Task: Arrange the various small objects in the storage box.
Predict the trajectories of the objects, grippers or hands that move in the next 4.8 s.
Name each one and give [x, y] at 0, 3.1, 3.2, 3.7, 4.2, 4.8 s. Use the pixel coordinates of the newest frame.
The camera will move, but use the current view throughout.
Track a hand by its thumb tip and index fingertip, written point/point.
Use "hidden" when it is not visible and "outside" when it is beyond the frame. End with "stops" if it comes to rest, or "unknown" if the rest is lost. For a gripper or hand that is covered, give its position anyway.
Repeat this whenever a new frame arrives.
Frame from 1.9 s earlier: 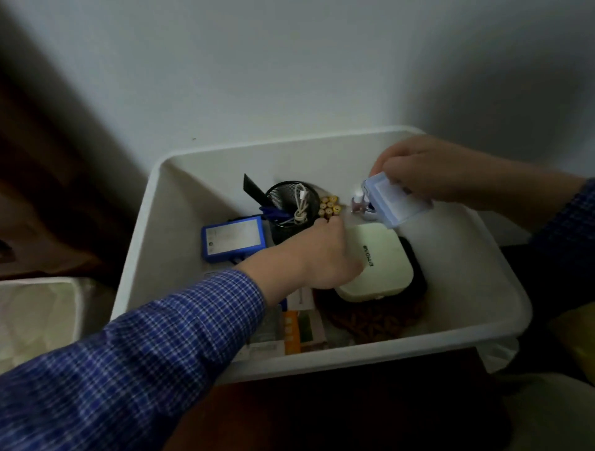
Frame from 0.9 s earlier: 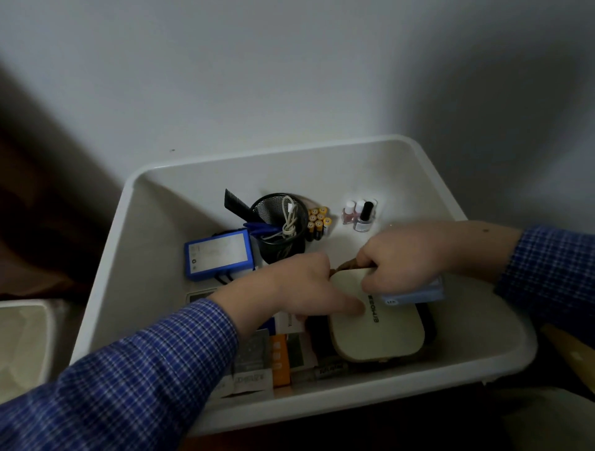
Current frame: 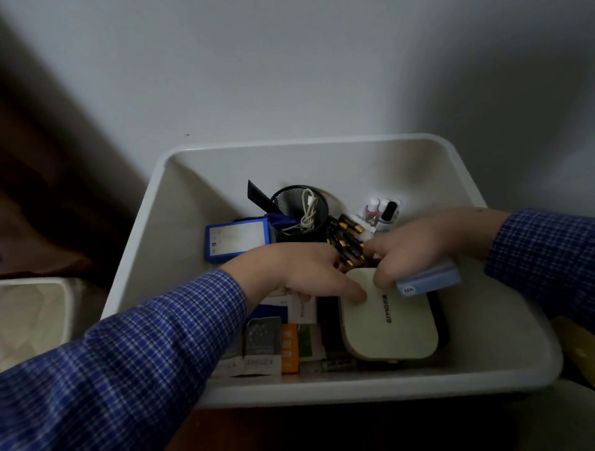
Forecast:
translucent blue plastic case: [428, 278] [262, 304] [250, 320] [241, 341] [249, 337] [254, 384]
cream rounded square case: [388, 314] [395, 339] stops
black pouch with red trim: [379, 325] [345, 340] stops
left hand: [366, 290]/[346, 281] [271, 275]/[289, 273] [267, 293]/[284, 290] [249, 323]/[267, 306] [254, 360]/[266, 314] [256, 421]/[267, 351]

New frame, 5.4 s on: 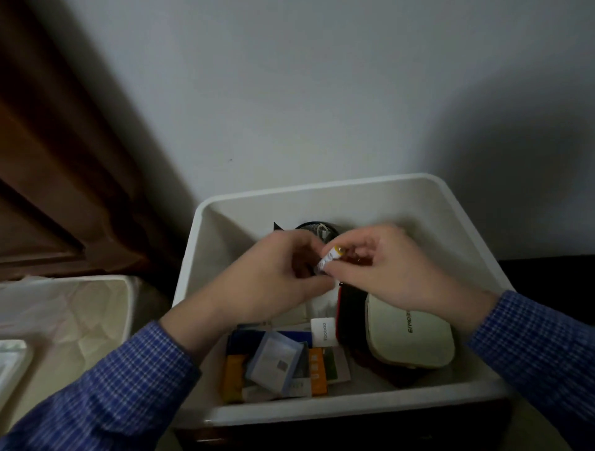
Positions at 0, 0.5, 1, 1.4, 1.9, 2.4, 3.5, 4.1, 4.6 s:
bunch of gold-tipped batteries: [344, 244] [344, 244] [344, 244] [340, 260] [343, 243] [339, 256] [336, 248] [314, 246] [312, 261]
white battery with gold tip: [328, 259] [337, 247] [337, 266] [337, 280] [363, 277] [342, 284] hidden [319, 259] [334, 279]
left hand: [334, 277]/[334, 258] [333, 263]/[333, 258] [329, 283]/[328, 285] [334, 277]/[331, 288] [354, 282]/[350, 283] [335, 286]/[333, 290] [352, 264]/[354, 265] [350, 276]/[334, 286] [365, 302]/[344, 306]
right hand: [323, 265]/[316, 259] [373, 253]/[374, 264] [363, 269]/[361, 259] [360, 268]/[362, 264] [348, 250]/[346, 239] [342, 258]/[345, 255] [335, 250]/[338, 257] [342, 272]/[352, 267] [343, 275]/[354, 269]

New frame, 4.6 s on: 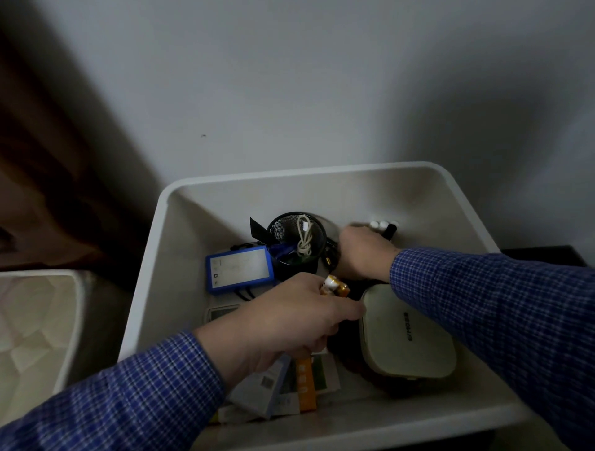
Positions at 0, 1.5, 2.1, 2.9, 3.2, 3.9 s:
bunch of gold-tipped batteries: [335, 286] [337, 290] [325, 266] [345, 315] [346, 311] [348, 307]
white battery with gold tip: [331, 283] [330, 284] [317, 261] [338, 308] [340, 303] [341, 299]
left hand: [366, 309]/[344, 317] [377, 305]/[368, 321] [360, 267]/[347, 283] [358, 337]/[343, 342] [359, 329]/[348, 336] [364, 325]/[354, 332]
right hand: [332, 271]/[344, 265] [375, 262]/[371, 236] [362, 255]/[352, 257] [342, 255]/[360, 252] [318, 254]/[341, 247] [325, 270]/[348, 234]

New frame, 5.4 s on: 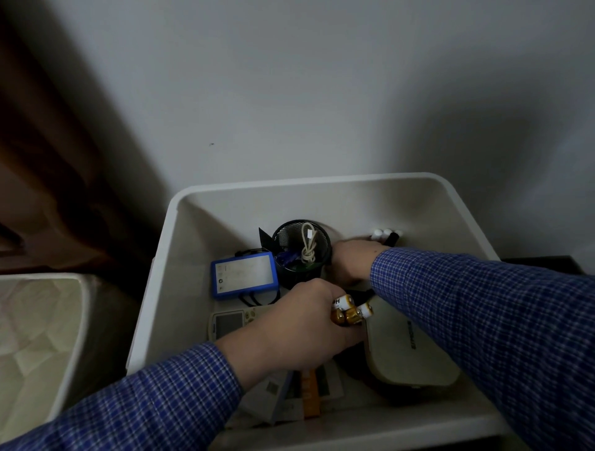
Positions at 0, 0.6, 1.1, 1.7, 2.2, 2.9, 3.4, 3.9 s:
bunch of gold-tipped batteries: [350, 311] [338, 282] [335, 254] [341, 254] [353, 272] [340, 242] [336, 241] [329, 258]
white battery with gold tip: [343, 303] [330, 276] [319, 250] [326, 249] [334, 267] [309, 241] [300, 238] [303, 241]
left hand: [368, 328]/[354, 333] [363, 290]/[345, 301] [369, 260]/[367, 259] [366, 261]/[363, 254] [373, 278]/[378, 262] [359, 247]/[354, 259] [353, 247]/[359, 246] [344, 270]/[356, 263]
right hand: [332, 270]/[340, 271] [345, 262]/[356, 270] [377, 264]/[387, 285] [360, 252]/[369, 261] [353, 272]/[365, 280] [345, 245]/[357, 254] [356, 267]/[370, 283] [365, 259]/[375, 261]

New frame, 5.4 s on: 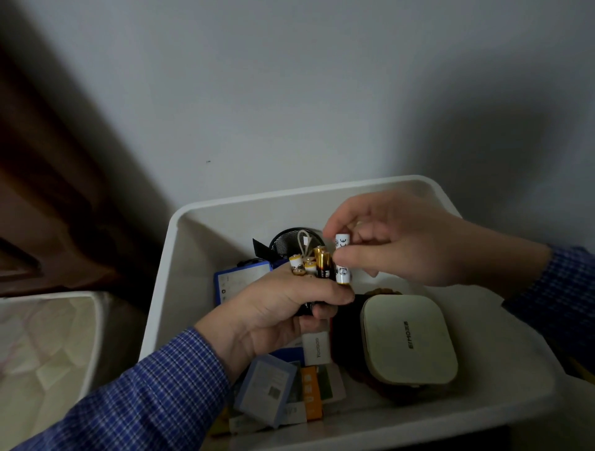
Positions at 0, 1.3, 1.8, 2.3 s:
bunch of gold-tipped batteries: [316, 265] [331, 276] [326, 276] [290, 263]
white battery with gold tip: [297, 263] [313, 271] [309, 268] [268, 255]
left hand: [357, 306]/[353, 288] [371, 321]/[367, 305] [355, 317]/[356, 299] [329, 302]/[326, 288]
right hand: [334, 259]/[324, 241] [340, 295]/[321, 259] [343, 267]/[327, 261] [351, 393]/[364, 399]

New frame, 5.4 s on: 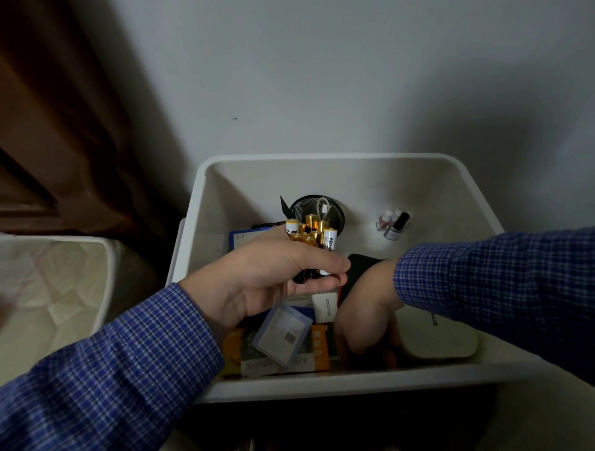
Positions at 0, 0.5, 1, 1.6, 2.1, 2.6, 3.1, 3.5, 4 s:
bunch of gold-tipped batteries: [311, 237] [311, 237] [309, 234] [358, 224] [366, 224] [361, 223] [360, 214] [364, 207] [349, 219]
white battery with gold tip: [292, 227] [292, 227] [290, 224] [342, 212] [353, 214] [348, 211] [332, 201] [320, 205] [306, 210]
left hand: [351, 271]/[346, 262] [351, 271]/[347, 261] [347, 268]/[344, 258] [381, 259]/[375, 243] [387, 262]/[392, 242] [400, 248]/[392, 244] [385, 213]/[374, 226] [348, 170]/[373, 217] [349, 200]/[353, 210]

